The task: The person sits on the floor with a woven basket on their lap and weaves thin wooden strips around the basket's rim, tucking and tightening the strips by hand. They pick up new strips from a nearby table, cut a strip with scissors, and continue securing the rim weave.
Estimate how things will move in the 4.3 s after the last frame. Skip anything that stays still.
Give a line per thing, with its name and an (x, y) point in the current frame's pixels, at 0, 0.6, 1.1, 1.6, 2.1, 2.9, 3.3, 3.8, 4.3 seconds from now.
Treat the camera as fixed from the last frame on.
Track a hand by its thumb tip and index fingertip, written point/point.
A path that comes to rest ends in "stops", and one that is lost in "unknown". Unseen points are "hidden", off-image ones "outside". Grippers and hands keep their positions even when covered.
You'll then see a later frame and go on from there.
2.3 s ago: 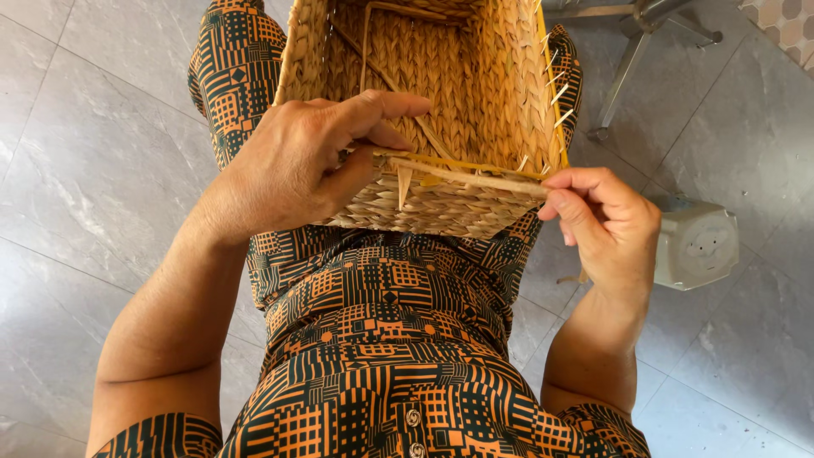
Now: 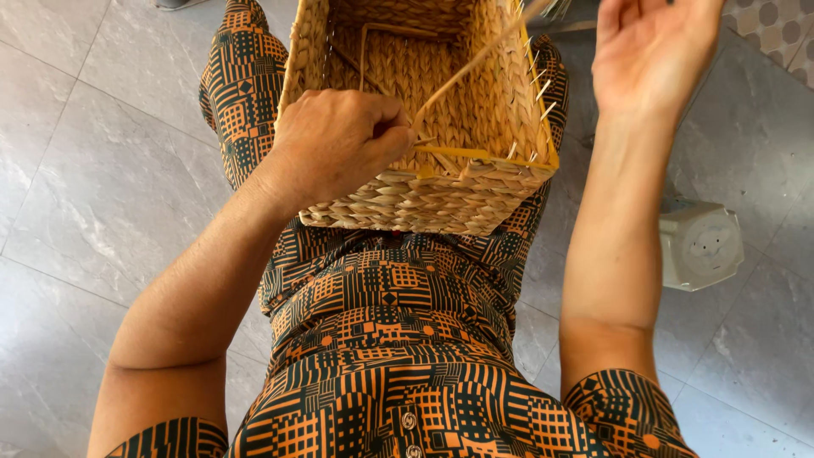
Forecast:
woven rectangular basket: (420, 99) (412, 110) (410, 88) (407, 87) (415, 98) (415, 104) (406, 105) (400, 109) (418, 87)
long flat tan weaving strip: (490, 48) (483, 68) (449, 168) (608, 26) (509, 42) (451, 110) (454, 208) (590, 108) (496, 39)
left hand: (405, 130)/(395, 130) (389, 165)/(383, 151) (392, 149)/(393, 135) (386, 143)/(394, 131) (413, 151)/(411, 136) (378, 149)/(414, 109) (394, 148)/(395, 137) (351, 145)/(386, 120) (426, 137)/(422, 125)
right hand: outside (403, 200)/(405, 166) (411, 261)/(432, 249) (751, 75)/(647, 75) outside (430, 189)/(428, 188) (461, 219)/(469, 209) (624, 123)/(645, 107) outside

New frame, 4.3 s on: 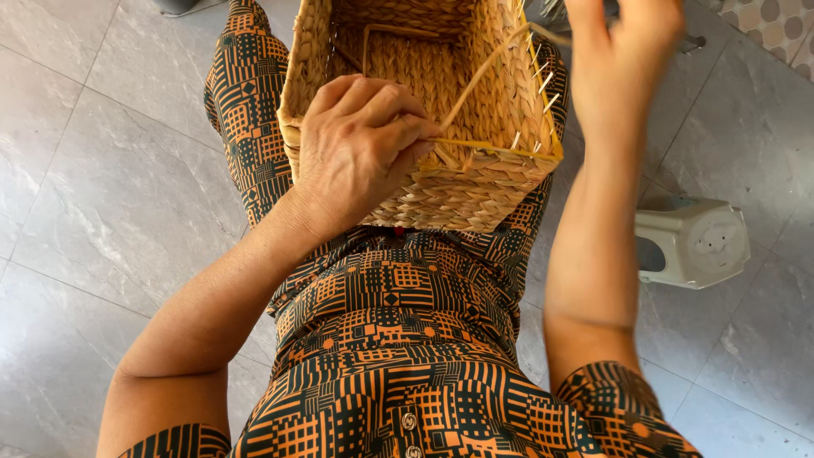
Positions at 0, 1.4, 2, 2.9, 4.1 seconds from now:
woven rectangular basket: (424, 93) (412, 109) (416, 104) stops
long flat tan weaving strip: (502, 46) (611, 145) (489, 87) (573, 212) (509, 86)
left hand: (430, 144)/(427, 131) (409, 155)/(421, 138) (431, 148)/(423, 144) (414, 150)/(429, 136) (432, 139)/(423, 153)
right hand: outside (733, 165)/(729, 150) (592, 63)/(578, 72) (632, 249)/(579, 223) (446, 190)/(454, 158)

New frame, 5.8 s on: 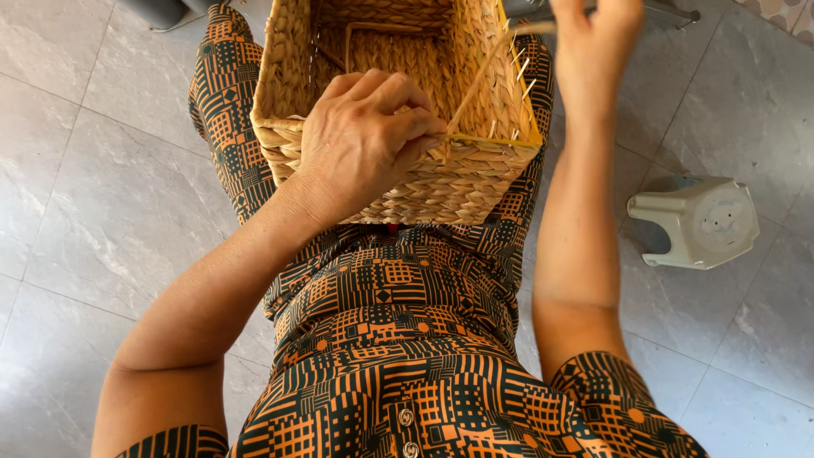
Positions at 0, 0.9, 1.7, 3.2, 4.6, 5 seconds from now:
long flat tan weaving strip: (493, 53) (495, 205) (476, 41) (477, 160) (550, 68) (523, 70)
left hand: (435, 140)/(433, 130) (419, 143)/(434, 125) (434, 139)/(451, 118) (431, 139)/(447, 122) (454, 138)/(443, 123) (454, 148)/(445, 134)

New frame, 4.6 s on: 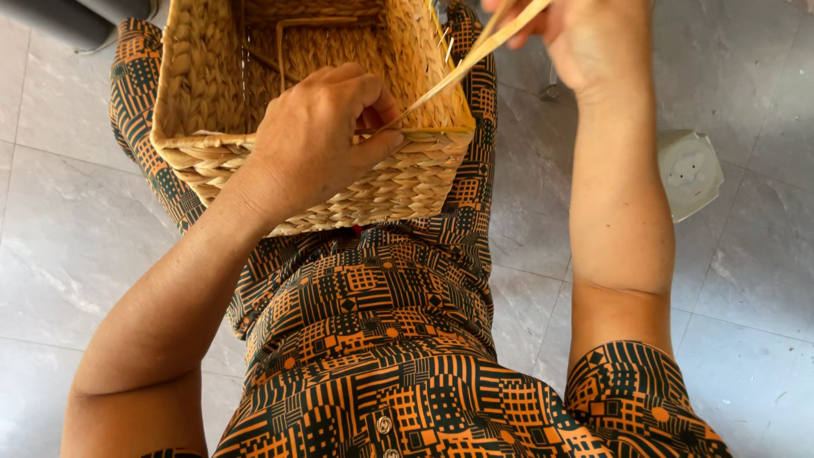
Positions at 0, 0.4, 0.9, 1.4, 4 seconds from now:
woven rectangular basket: (315, 89) (317, 98) (315, 102) (311, 100) (327, 102)
long flat tan weaving strip: (477, 53) (452, 59) (412, 67) (414, 80) (465, 54)
left hand: (391, 138)/(377, 125) (395, 147)/(384, 134) (387, 156)/(373, 123) (383, 125)/(382, 122) (406, 129)/(396, 120)
right hand: outside outside/(453, 15) (417, 27)/(409, 36) (437, 139)/(440, 114) outside

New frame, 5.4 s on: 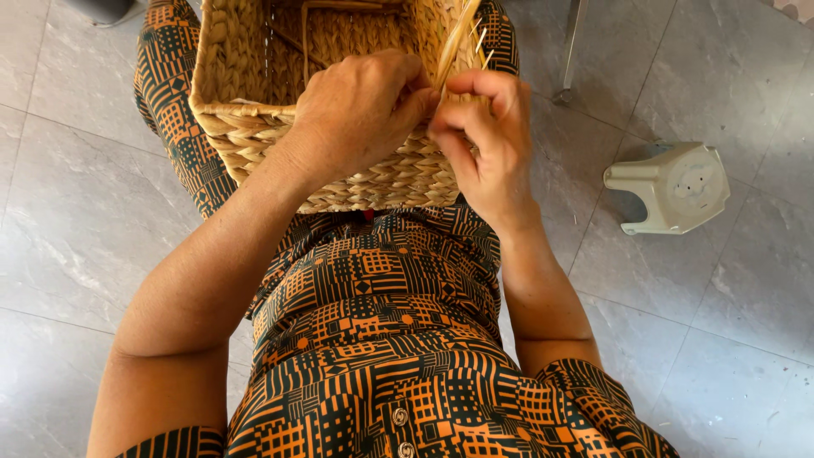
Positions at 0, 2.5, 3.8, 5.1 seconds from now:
long flat tan weaving strip: (458, 36) (476, 44) (552, 250) (497, 23)
left hand: (429, 93)/(412, 91) (448, 127)/(432, 114) (443, 96)/(417, 103) (455, 116)/(442, 106)

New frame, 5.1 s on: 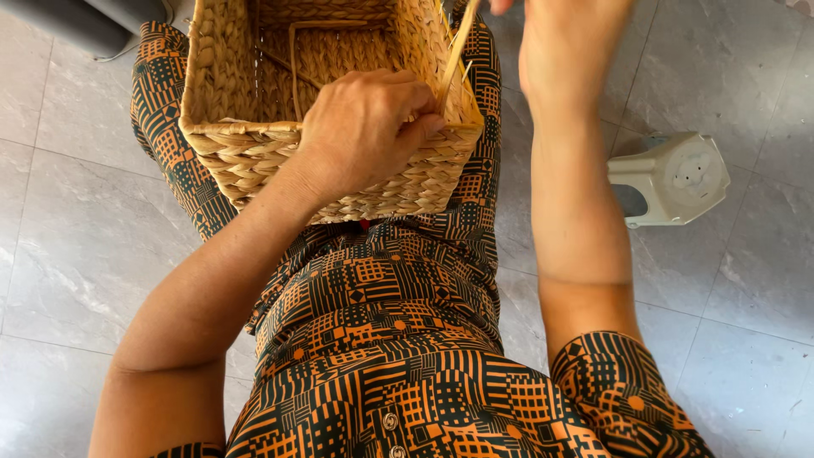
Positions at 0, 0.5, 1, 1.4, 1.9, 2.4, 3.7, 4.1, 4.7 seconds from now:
long flat tan weaving strip: (464, 32) (476, 37) (447, 56) (439, 57) (438, 74) (459, 242) (463, 44) (483, 63) (460, 68)
left hand: (433, 124)/(420, 115) (436, 112)/(416, 108) (427, 137)/(412, 120) (422, 134)/(413, 109) (429, 118)/(415, 115) (430, 111)/(404, 120) (444, 111)/(429, 116) (453, 137)/(431, 126) (440, 147)/(424, 118)

